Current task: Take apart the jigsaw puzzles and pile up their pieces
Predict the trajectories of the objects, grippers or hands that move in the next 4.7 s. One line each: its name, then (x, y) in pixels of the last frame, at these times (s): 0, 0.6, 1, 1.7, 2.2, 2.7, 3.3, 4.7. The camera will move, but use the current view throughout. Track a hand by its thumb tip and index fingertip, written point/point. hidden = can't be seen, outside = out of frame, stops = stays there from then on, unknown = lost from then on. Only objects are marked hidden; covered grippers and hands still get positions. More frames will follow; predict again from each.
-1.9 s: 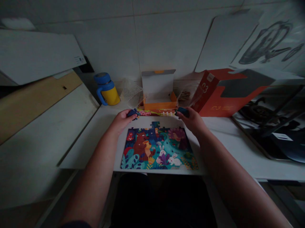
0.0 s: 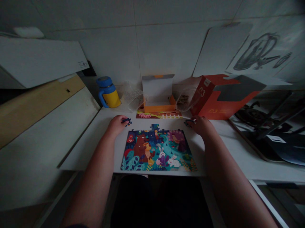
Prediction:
colorful animal jigsaw puzzle: (157, 149) (157, 149) (158, 148) (161, 144) stops
teal leaf-pattern puzzle pieces: (127, 163) (127, 163) (131, 161) (137, 156) (134, 155) (140, 154) (142, 153) hidden
green and yellow puzzle pieces: (189, 165) (189, 165) (188, 161) (190, 158) (189, 155) (190, 155) (181, 154) hidden
navy puzzle piece with red figure: (131, 139) (132, 138) (133, 138) (136, 136) stops
left hand: (128, 122)/(128, 119) (131, 151)/(133, 144) (130, 170)/(134, 158) (127, 161)/(136, 155) (127, 157)/(134, 151) (138, 160)/(145, 153) (140, 159)/(148, 152) (138, 157)/(149, 153)
right hand: (188, 121)/(191, 120) (189, 152)/(182, 149) (197, 167)/(187, 161) (198, 167)/(188, 161) (203, 161)/(191, 156) (197, 161)/(189, 157) (187, 162)/(179, 154) (184, 161)/(182, 160)

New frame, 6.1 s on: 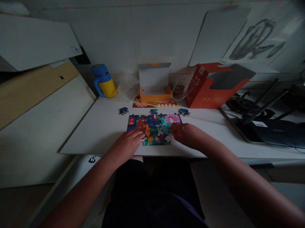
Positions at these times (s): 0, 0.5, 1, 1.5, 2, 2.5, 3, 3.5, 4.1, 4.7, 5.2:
teal leaf-pattern puzzle pieces: (142, 137) (140, 136) (140, 135) (139, 135) (139, 134) (149, 137) hidden hidden (147, 131) (119, 118) (122, 110)
green and yellow puzzle pieces: (172, 130) (184, 129) (182, 132) (178, 130) (179, 129) hidden hidden hidden (170, 127) (186, 120) (182, 110)
left hand: (140, 140)/(146, 135) (137, 139)/(144, 134) (138, 140)/(144, 134) (138, 139)/(144, 134) (138, 139)/(143, 133) (142, 141)/(151, 133) (147, 144)/(150, 137) (147, 141)/(153, 135) (144, 137)/(150, 131) (119, 122)/(123, 117) (123, 112)/(125, 108)
right hand: (175, 133)/(173, 132) (189, 131)/(187, 129) (187, 137)/(183, 133) (184, 138)/(176, 128) (181, 138)/(176, 131) (172, 140)/(165, 136) (167, 145)/(162, 139) (166, 140)/(162, 137) (171, 131)/(168, 130) (188, 123)/(184, 118) (181, 112)/(180, 109)

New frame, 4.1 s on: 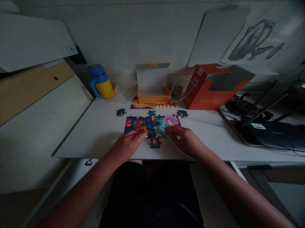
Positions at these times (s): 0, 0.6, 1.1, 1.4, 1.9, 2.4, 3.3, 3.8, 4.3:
teal leaf-pattern puzzle pieces: (144, 134) (116, 121) (119, 112) stops
green and yellow puzzle pieces: (168, 130) (184, 122) (180, 112) stops
red and navy puzzle pieces: hidden (128, 135) (128, 135) (128, 135) (128, 135) (129, 132) (128, 130) (124, 124) (129, 118)
purple and green puzzle pieces: hidden (179, 134) (179, 134) (179, 134) (179, 134) (178, 131) (180, 130) (182, 125) (174, 118)
left hand: (141, 140)/(147, 134) (116, 125)/(120, 120) (120, 114)/(123, 110) (123, 115)/(124, 110) (127, 138)/(131, 130) (125, 136)/(132, 132) (125, 135)/(131, 132) (122, 129)/(126, 123) (131, 122)/(133, 120)
right hand: (169, 134)/(166, 133) (187, 125)/(183, 121) (180, 113)/(179, 110) (180, 115)/(179, 109) (183, 138)/(175, 129) (183, 138)/(176, 132) (183, 132)/(180, 131) (184, 128)/(180, 126) (171, 120)/(174, 122)

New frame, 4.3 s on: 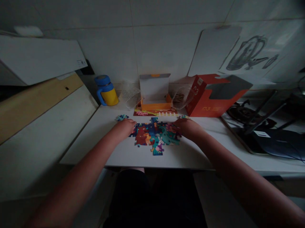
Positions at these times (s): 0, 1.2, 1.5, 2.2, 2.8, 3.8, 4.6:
red and navy puzzle pieces: (133, 124) (133, 121) (133, 121) (133, 122) (132, 122) (129, 123) (135, 135)
purple and green puzzle pieces: (176, 125) (175, 120) (176, 121) (176, 123) (150, 127) (142, 131) (147, 133)
left hand: (134, 128)/(137, 126) (134, 129)/(134, 122) (134, 129)/(134, 124) (134, 130)/(137, 122) (134, 129)/(137, 123) (135, 127)/(133, 125) (140, 134)/(140, 132)
right hand: (174, 127)/(177, 129) (176, 129)/(174, 124) (176, 129)/(174, 124) (175, 128)/(175, 125) (151, 134)/(147, 127) (144, 138)/(136, 130) (147, 135)/(145, 131)

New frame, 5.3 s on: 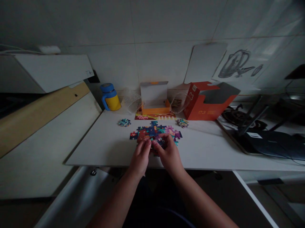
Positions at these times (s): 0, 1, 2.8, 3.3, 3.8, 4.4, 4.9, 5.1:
red and navy puzzle pieces: (147, 141) (116, 119) (124, 122) stops
purple and green puzzle pieces: (157, 140) (191, 119) (183, 122) stops
left hand: (149, 140)/(151, 138) (117, 119)/(116, 117) (143, 135)/(146, 131) (143, 135)/(146, 131) (127, 126)/(130, 125) (128, 126)/(129, 127) stops
right hand: (153, 141)/(157, 136) (184, 118)/(187, 118) unknown

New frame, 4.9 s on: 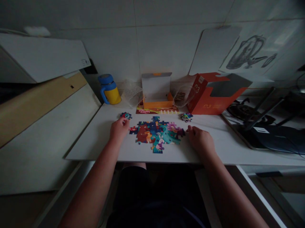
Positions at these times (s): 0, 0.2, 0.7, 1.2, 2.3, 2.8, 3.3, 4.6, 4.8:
left hand: (128, 121)/(129, 122) (128, 120)/(129, 122) (128, 121)/(129, 122) (128, 121)/(128, 124) (128, 122)/(128, 126) (129, 122)/(129, 129) (129, 121)/(130, 126) (140, 129)/(135, 125) (139, 127)/(135, 125)
right hand: (189, 128)/(188, 133) (190, 127)/(189, 132) (188, 128)/(189, 135) (189, 127)/(190, 134) (188, 128)/(189, 135) (187, 129)/(188, 135) (186, 130)/(186, 130) (180, 135)/(178, 132) (180, 134)/(178, 132)

